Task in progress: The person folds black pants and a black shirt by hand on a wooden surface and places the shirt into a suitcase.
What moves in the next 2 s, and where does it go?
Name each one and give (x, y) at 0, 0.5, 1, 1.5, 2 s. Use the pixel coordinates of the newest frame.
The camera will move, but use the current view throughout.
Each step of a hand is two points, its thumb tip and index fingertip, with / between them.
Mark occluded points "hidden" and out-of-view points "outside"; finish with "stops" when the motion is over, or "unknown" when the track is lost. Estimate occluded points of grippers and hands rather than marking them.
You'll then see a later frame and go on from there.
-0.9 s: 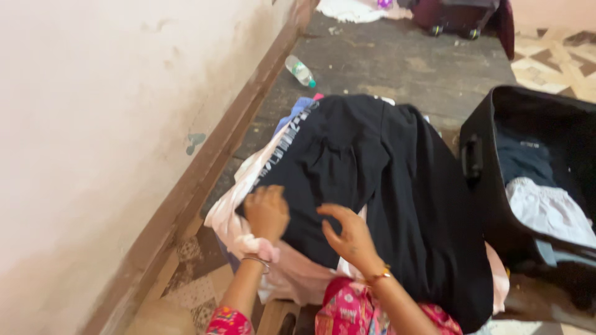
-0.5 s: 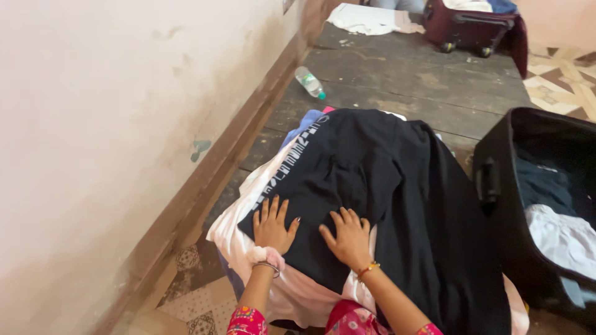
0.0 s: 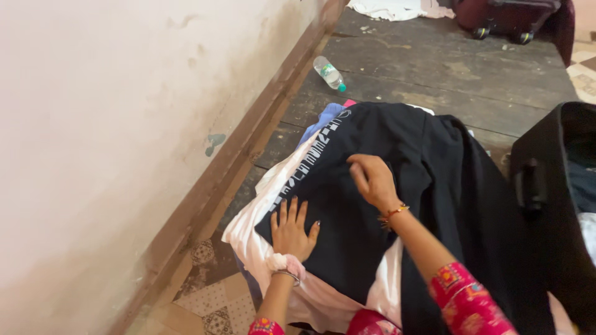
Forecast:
black pants with white lettering: (405, 195) (404, 189) (407, 205) (410, 218) (410, 210)
left hand: (317, 222)/(304, 201) (317, 222)/(304, 200) (319, 222)/(306, 201) (329, 226)/(322, 210) outside
right hand: (358, 169)/(358, 160) (350, 176)/(349, 163) (366, 229)/(364, 220) outside outside

